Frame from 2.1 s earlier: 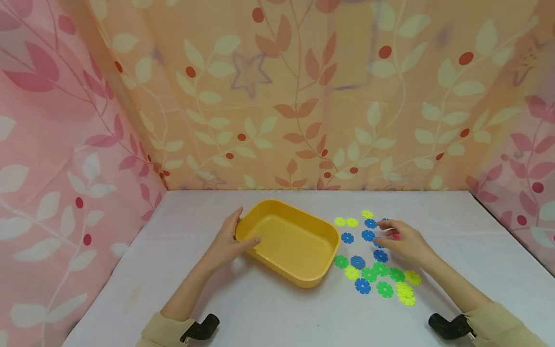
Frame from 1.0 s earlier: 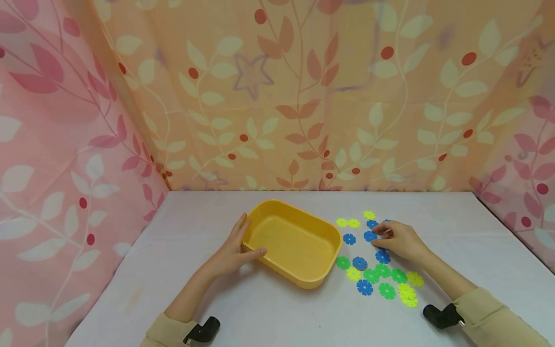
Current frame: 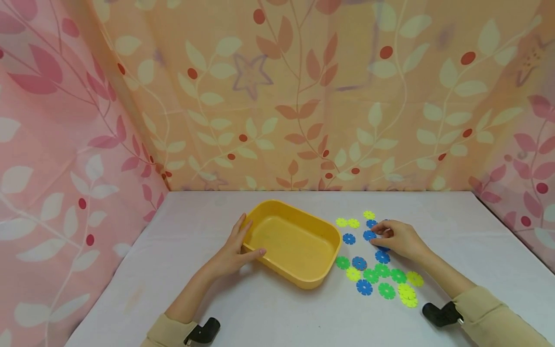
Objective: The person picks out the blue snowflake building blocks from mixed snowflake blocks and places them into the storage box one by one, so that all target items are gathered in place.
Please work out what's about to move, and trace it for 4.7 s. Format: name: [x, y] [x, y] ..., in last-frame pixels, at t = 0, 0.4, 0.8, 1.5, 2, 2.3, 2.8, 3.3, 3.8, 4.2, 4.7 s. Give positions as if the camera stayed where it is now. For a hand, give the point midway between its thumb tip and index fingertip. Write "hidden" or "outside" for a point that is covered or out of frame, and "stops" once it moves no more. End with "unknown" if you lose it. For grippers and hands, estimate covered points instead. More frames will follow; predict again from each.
blue snowflake block: [369, 235] [369, 235] [369, 235] [345, 214] [289, 196] [266, 204] [261, 237] [257, 246] [254, 244] stops
right hand: [371, 238] [371, 239] [371, 239] [348, 217] [292, 200] [268, 207] [263, 236] [261, 243] [257, 244] [256, 243] [259, 220]

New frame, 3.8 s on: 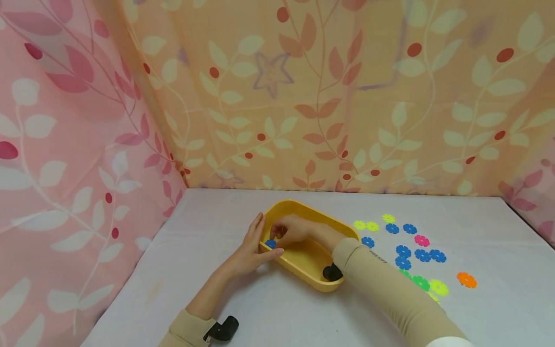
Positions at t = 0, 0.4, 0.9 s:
right hand: [273, 244] [272, 243] [276, 220]

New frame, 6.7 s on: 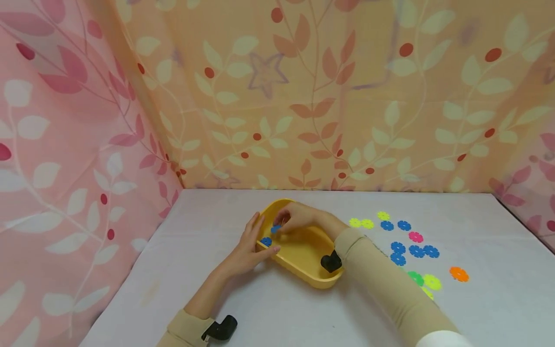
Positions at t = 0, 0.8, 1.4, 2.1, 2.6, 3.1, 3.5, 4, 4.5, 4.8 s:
right hand: [275, 231] [275, 232] [275, 232] [313, 193] [362, 222] [365, 239] stops

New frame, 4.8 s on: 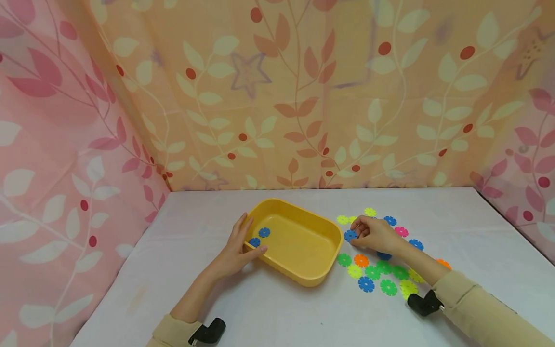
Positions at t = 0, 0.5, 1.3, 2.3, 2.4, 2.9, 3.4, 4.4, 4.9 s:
blue snowflake block: [350, 235] [350, 237] [350, 243] [352, 242] [353, 239] [321, 206] [273, 198] [272, 224] [276, 226]
right hand: [351, 238] [352, 239] [350, 245] [351, 244] [352, 241] [318, 209] [272, 199] [269, 227] [274, 230]

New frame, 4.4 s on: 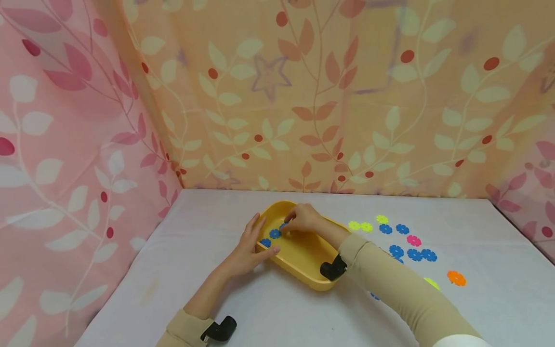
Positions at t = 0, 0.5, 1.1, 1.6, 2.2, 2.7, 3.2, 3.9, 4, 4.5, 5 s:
right hand: [282, 228] [286, 231] [288, 232] [287, 230] [284, 223] [303, 189] [371, 214] [416, 252] stops

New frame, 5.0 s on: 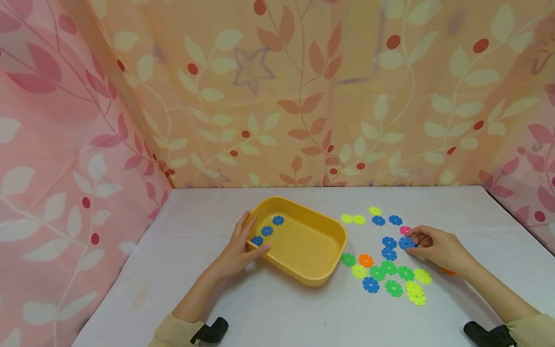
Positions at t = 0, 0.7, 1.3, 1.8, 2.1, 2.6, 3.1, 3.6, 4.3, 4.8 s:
blue snowflake block: [406, 243] [399, 241] [323, 210] [272, 213] [273, 239] [274, 251] stops
right hand: [407, 246] [400, 237] [324, 206] [273, 212] [273, 238] [272, 249] [272, 249] [270, 236] [325, 211] [386, 241]

